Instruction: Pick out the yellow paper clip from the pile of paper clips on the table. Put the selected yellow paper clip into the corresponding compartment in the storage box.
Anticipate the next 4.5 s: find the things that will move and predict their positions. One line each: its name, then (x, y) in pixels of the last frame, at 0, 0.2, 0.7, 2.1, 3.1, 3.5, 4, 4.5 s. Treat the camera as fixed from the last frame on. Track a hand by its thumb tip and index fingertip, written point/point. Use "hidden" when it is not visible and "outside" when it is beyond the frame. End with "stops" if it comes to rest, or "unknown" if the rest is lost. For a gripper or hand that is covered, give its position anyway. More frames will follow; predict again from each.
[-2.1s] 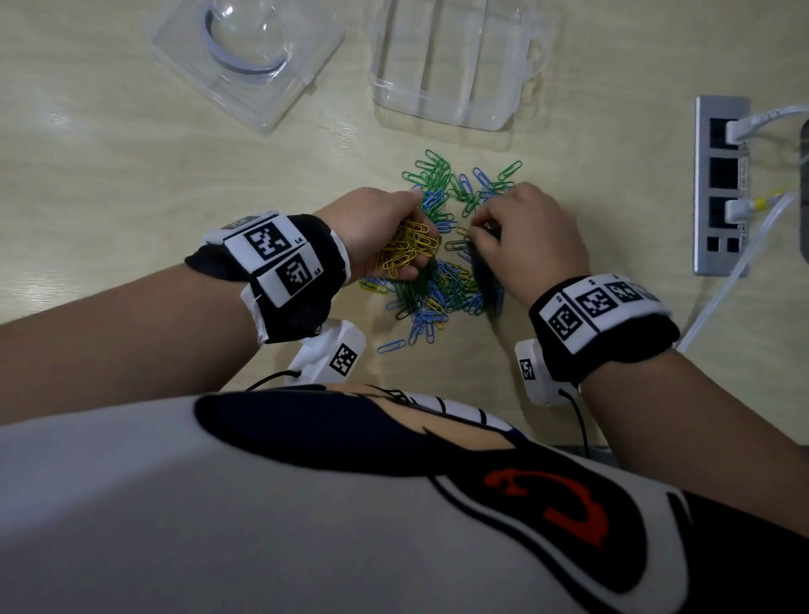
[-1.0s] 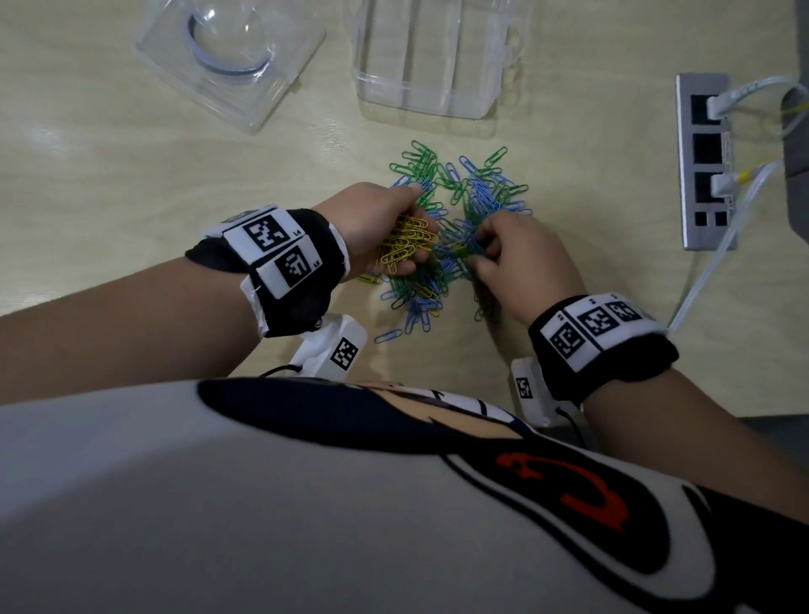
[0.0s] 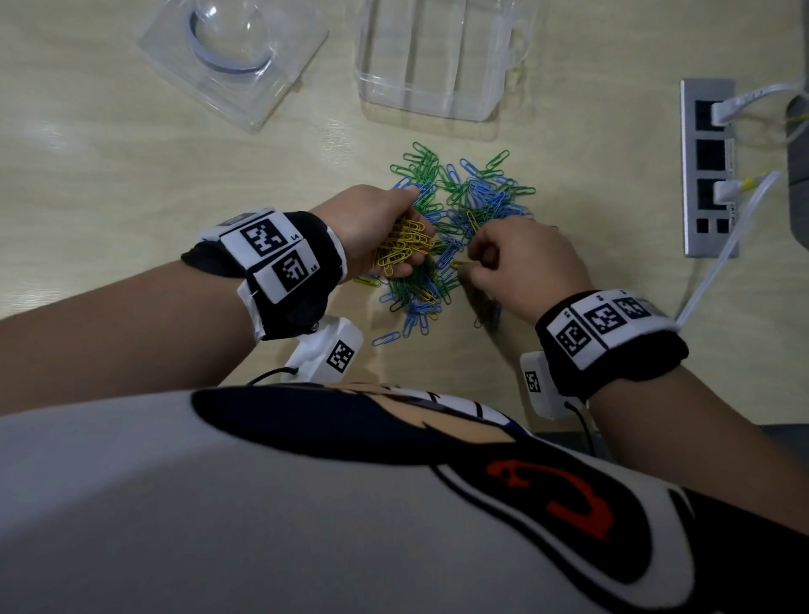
bunch of yellow paper clips: (403, 243) (403, 242) (402, 244) (403, 246) (383, 152) (419, 114) (439, 114) (433, 88)
clear compartment storage box: (434, 52) (434, 52) (434, 52) (434, 52) (422, 78) (401, 89) (391, 61) (391, 61)
left hand: (418, 185)/(432, 230) (418, 185)/(433, 229) (419, 185)/(430, 232) (417, 182)/(430, 225) (391, 93)/(412, 142) (420, 58)/(438, 101) (446, 25)/(440, 84) (406, 171)/(403, 160)
right hand: (463, 261)/(474, 254) (470, 257)/(470, 253) (468, 218)/(472, 213) (436, 224)/(438, 223) (456, 175)/(447, 136) (440, 202)/(430, 162) (440, 202)/(431, 159) (534, 114)/(526, 94)

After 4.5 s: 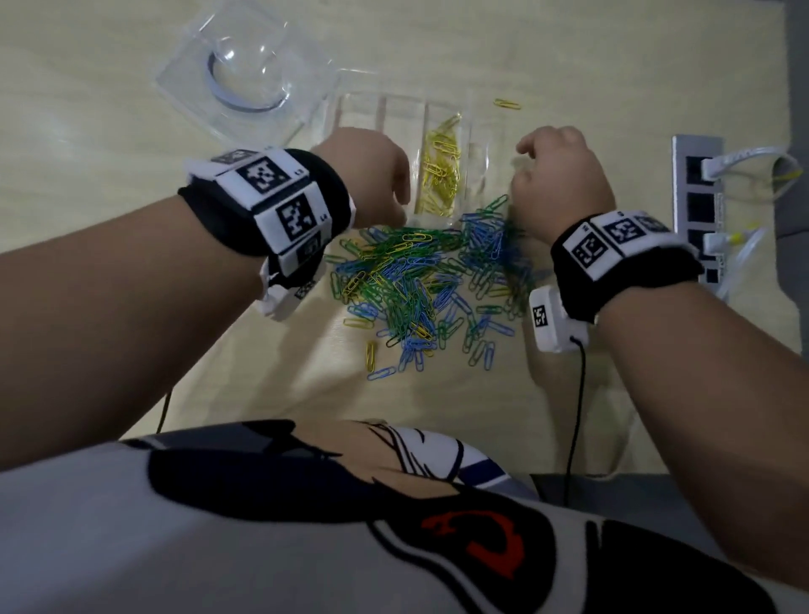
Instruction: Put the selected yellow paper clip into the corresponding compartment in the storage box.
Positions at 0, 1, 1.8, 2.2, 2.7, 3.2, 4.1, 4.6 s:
yellow paper clip: (507, 104) hidden (450, 141) (447, 136) hidden hidden hidden hidden
left hand: (408, 214)/(406, 202) (425, 227)/(413, 225) (425, 194)/(423, 196) (432, 137)/(432, 148) (370, 297)/(348, 285) (367, 287)/(351, 274) (351, 231)/(354, 230) (372, 236)/(358, 257)
right hand: (533, 164)/(526, 144) (524, 140)/(508, 128) (469, 150)/(452, 138) (463, 133)/(446, 125) (392, 242)/(387, 236) (436, 242)/(422, 237) (401, 237)/(379, 242) (402, 229)/(404, 236)

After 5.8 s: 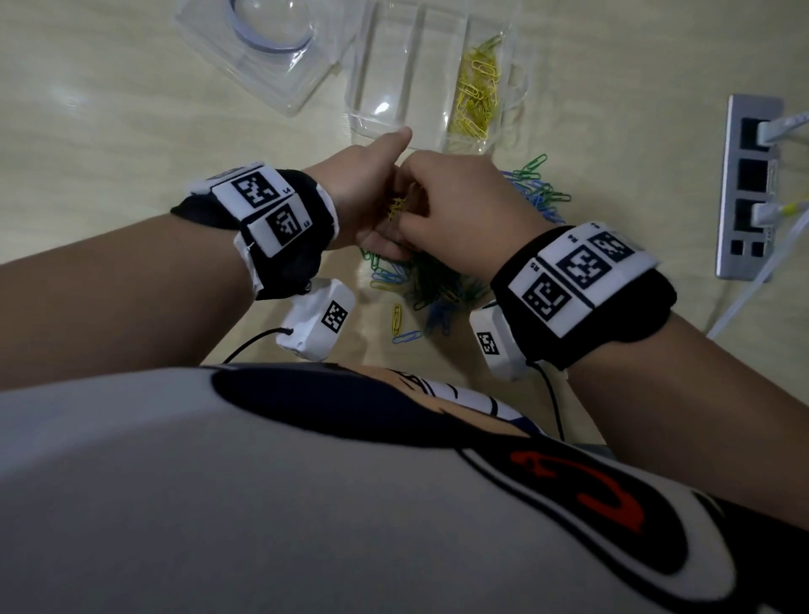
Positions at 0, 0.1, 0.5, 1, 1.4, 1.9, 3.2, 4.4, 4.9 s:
small bunch of yellow paper clips: (396, 208) (392, 209) (383, 202) (356, 211) (352, 213) (347, 211) (384, 207) (373, 220) (375, 218)
left hand: (415, 132)/(431, 200) (412, 135)/(429, 195) (394, 183)/(401, 201) (385, 171)/(382, 194) (383, 161)/(382, 205) (378, 154)/(378, 206) (402, 141)/(406, 198) (400, 183)/(401, 210) (396, 169)/(400, 216)
right hand: (398, 209)/(395, 182) (394, 209)/(387, 183) (453, 173)/(428, 172) (427, 197)/(421, 189) (423, 195)/(418, 190) (427, 179)/(427, 182) (397, 195)/(395, 192) (431, 215)/(431, 204) (429, 218)/(433, 211)

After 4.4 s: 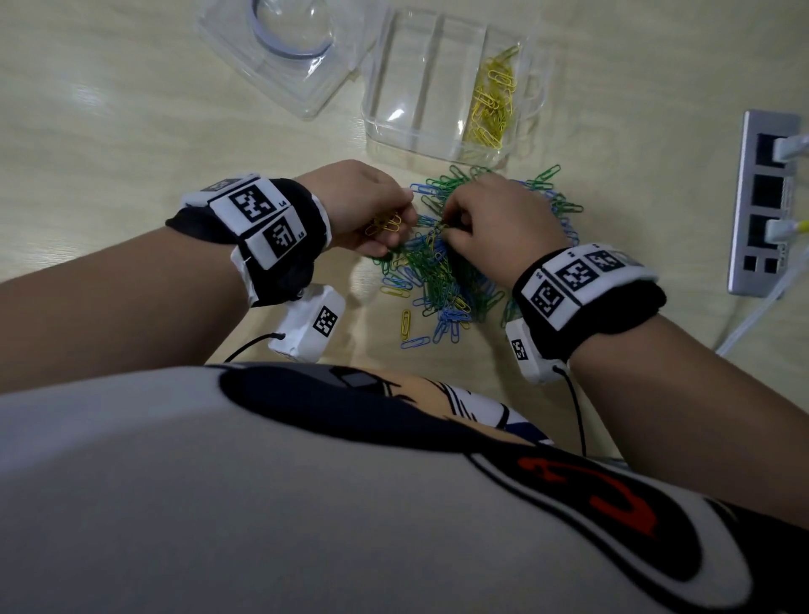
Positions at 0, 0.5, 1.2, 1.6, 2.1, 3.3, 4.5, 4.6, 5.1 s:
small bunch of yellow paper clips: (386, 225) (388, 224) (396, 224) (404, 234) (407, 224) (401, 215) (400, 213) (393, 214) (375, 223)
left hand: (414, 190)/(414, 216) (410, 176)/(413, 222) (416, 174)/(422, 225) (432, 171)/(436, 211) (428, 171)/(435, 226) (418, 168)/(426, 215) (412, 158)/(423, 206) (407, 160)/(419, 210) (392, 171)/(404, 219)
right hand: (443, 222)/(443, 211) (441, 225)/(446, 218) (440, 220)/(440, 213) (422, 219)/(420, 214) (480, 207)/(478, 209) (470, 182)/(470, 185) (437, 180)/(430, 184) (450, 199)/(439, 201) (441, 211)/(435, 214)

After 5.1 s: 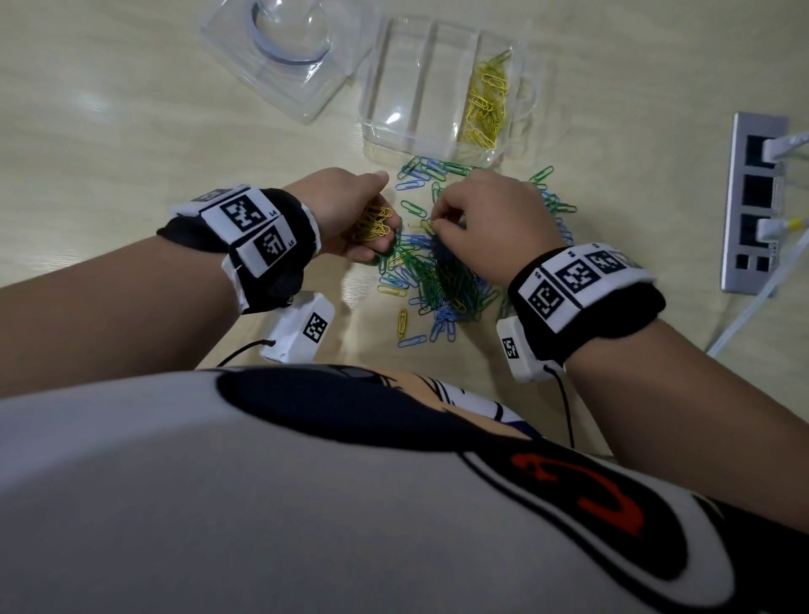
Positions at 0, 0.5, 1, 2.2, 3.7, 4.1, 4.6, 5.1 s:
small bunch of yellow paper clips: (372, 223) (361, 219) (357, 219) (344, 222) (358, 224) (337, 221) (381, 221) (399, 235)
left hand: (388, 172)/(400, 220) (378, 172)/(389, 216) (375, 168)/(385, 215) (356, 171)/(369, 219) (373, 186)/(384, 211) (351, 178)/(363, 216) (391, 174)/(405, 215) (417, 187)/(425, 234)
right hand: (436, 211)/(430, 214) (395, 257)/(409, 242) (404, 246)/(410, 235) (400, 206)/(399, 199) (372, 190)/(364, 187) (380, 188)/(379, 183) (413, 194)/(415, 198) (494, 223)/(481, 206)

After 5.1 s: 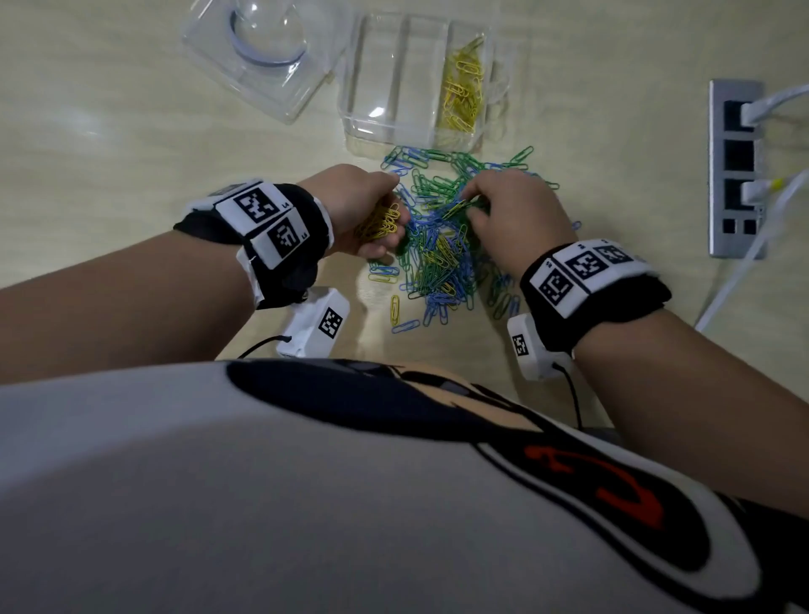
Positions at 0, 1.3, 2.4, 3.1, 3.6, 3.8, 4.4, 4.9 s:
small bunch of yellow paper clips: (384, 222) (399, 213) (401, 214) (391, 215) (394, 218) (400, 218) (392, 220) (404, 220)
yellow paper clip: hidden hidden hidden (463, 220) (455, 217) (459, 219) (450, 226) (427, 204)
left hand: (398, 174)/(409, 218) (409, 166)/(422, 206) (414, 173)/(422, 209) (406, 173)/(413, 208) (411, 176)/(416, 212) (414, 176)/(419, 212) (407, 177)/(412, 214) (417, 169)/(424, 212)
right hand: (477, 205)/(464, 190) (435, 172)/(428, 169) (439, 252)/(459, 242) (489, 205)/(471, 197) (478, 206)/(466, 198) (483, 209)/(467, 203) (456, 228)/(455, 220) (437, 198)/(428, 195)

